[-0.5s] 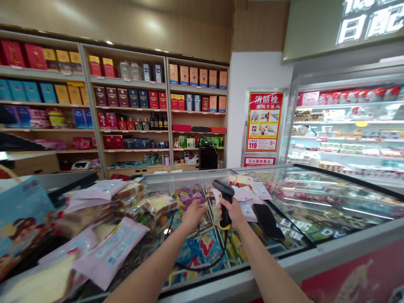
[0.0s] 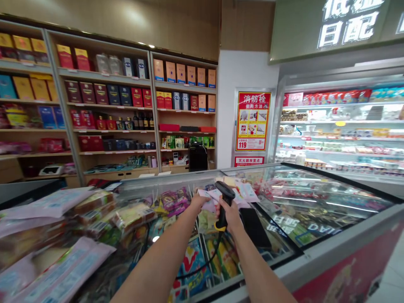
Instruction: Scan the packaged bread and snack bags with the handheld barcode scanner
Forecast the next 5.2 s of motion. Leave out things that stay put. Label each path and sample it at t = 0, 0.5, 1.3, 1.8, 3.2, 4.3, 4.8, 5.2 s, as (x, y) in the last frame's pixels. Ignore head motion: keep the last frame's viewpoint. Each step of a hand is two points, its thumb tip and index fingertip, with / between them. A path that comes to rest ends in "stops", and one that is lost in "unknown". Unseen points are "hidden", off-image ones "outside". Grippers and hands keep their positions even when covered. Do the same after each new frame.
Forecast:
black and yellow barcode scanner: (224, 203) (216, 209) (216, 214) (177, 226) (163, 235) (207, 216) (221, 208) (219, 207)
clear-wrapped layered cake: (134, 215) (134, 215) (134, 215) hidden (105, 237) hidden (93, 246) (93, 246)
pink snack bag: (199, 202) (200, 193) (201, 196) (147, 214) outside stops
pink snack bag: (231, 200) (231, 200) (231, 200) (231, 200) (231, 200) (231, 200) (231, 200) (213, 195)
right hand: (218, 197)/(220, 200) (208, 207)/(211, 208) (206, 212)/(210, 212) (165, 226)/(172, 229) (149, 234)/(158, 237) (199, 213)/(202, 213) (214, 204)/(214, 203) (212, 204)/(213, 204)

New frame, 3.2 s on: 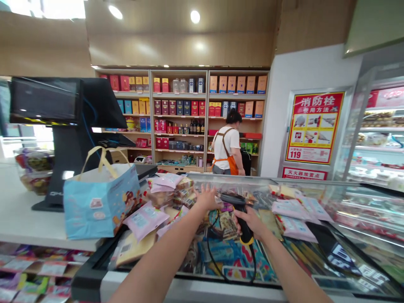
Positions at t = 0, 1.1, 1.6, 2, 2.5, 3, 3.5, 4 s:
black and yellow barcode scanner: (241, 215) (275, 212) (288, 209) (287, 207) (283, 213) (280, 219) (281, 218) (259, 213)
pink snack bag: (291, 209) (291, 209) (291, 209) (270, 198) (248, 188) (252, 186) (252, 189) (229, 189)
left hand: (219, 212)/(217, 192) (191, 222)/(204, 210) unknown
right hand: (232, 210)/(235, 215) (268, 207)/(267, 208) (283, 202)/(279, 202) (280, 202)/(278, 203) (275, 204)/(276, 209) (269, 212)/(273, 215) (270, 212)/(274, 216) (250, 210)/(253, 215)

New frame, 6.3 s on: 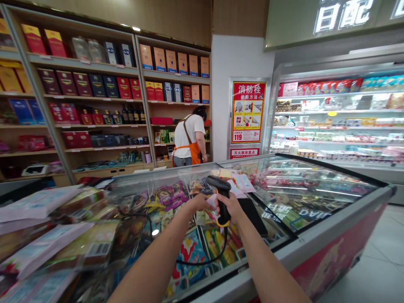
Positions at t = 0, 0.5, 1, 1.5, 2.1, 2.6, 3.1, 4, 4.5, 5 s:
black and yellow barcode scanner: (222, 198) (219, 204) (215, 211) (215, 208) (128, 233) (46, 273) (105, 242) (221, 196) stops
pink snack bag: (213, 202) (188, 186) (188, 187) (155, 195) (98, 211) (40, 259) (21, 273) hidden hidden (17, 268)
pink snack bag: (236, 189) (236, 189) (236, 189) (236, 189) (236, 189) (236, 189) (236, 189) (236, 189) (221, 193) (205, 198)
left hand: (212, 208)/(211, 203) (183, 182)/(178, 182) (183, 181)/(179, 183) unknown
right hand: (215, 194)/(215, 193) (208, 202)/(212, 202) (205, 210)/(210, 210) (205, 206)/(208, 206) (107, 238)/(122, 230) outside/(39, 278) (79, 256)/(99, 243) (215, 192)/(214, 193) (216, 191)/(215, 189) (215, 191)/(216, 189)

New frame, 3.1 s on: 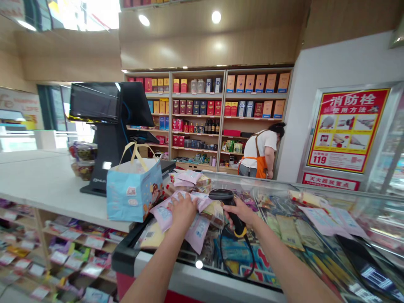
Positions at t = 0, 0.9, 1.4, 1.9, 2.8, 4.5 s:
black and yellow barcode scanner: (230, 207) (321, 214) (321, 211) (319, 214) (308, 221) (219, 205)
pink snack bag: (323, 221) (323, 221) (301, 217) (281, 212) (272, 189) (192, 201)
right hand: (222, 208)/(223, 207) (314, 207)/(309, 208) (315, 206)/(310, 205) (312, 207)/(309, 206) (296, 213)/(302, 220) (210, 206)/(213, 204)

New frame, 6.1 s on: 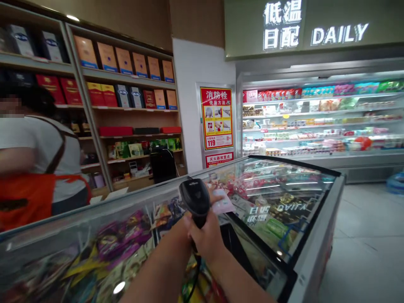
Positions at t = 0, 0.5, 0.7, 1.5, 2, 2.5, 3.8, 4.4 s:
black and yellow barcode scanner: (190, 218) (207, 203) (207, 206) (185, 249) (173, 283) (169, 289) hidden outside
pink snack bag: (205, 218) (192, 228) (184, 244) (142, 228) (138, 227) (137, 229) hidden hidden

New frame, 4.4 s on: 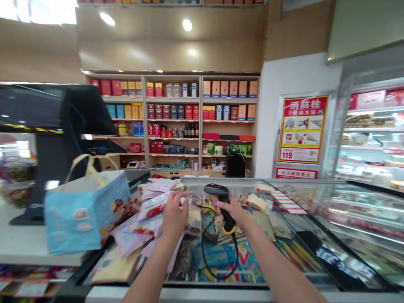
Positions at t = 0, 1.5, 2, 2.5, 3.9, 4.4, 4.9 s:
black and yellow barcode scanner: (223, 205) (294, 200) (285, 207) (264, 214) (244, 213) (187, 208) (190, 207)
clear-wrapped sandwich bread: (257, 202) (262, 225) (258, 222) (237, 199) (220, 196) (159, 192) (162, 194)
left hand: (186, 199)/(188, 195) (271, 206)/(264, 198) (257, 223)/(254, 217) (236, 200)/(231, 197) (216, 196)/(214, 193) (156, 198)/(149, 186) (162, 199)/(162, 193)
right hand: (216, 203)/(218, 205) (287, 194)/(287, 199) (280, 202)/(280, 203) (256, 210)/(258, 213) (235, 210)/(238, 213) (176, 208)/(182, 207) (179, 207)/(183, 207)

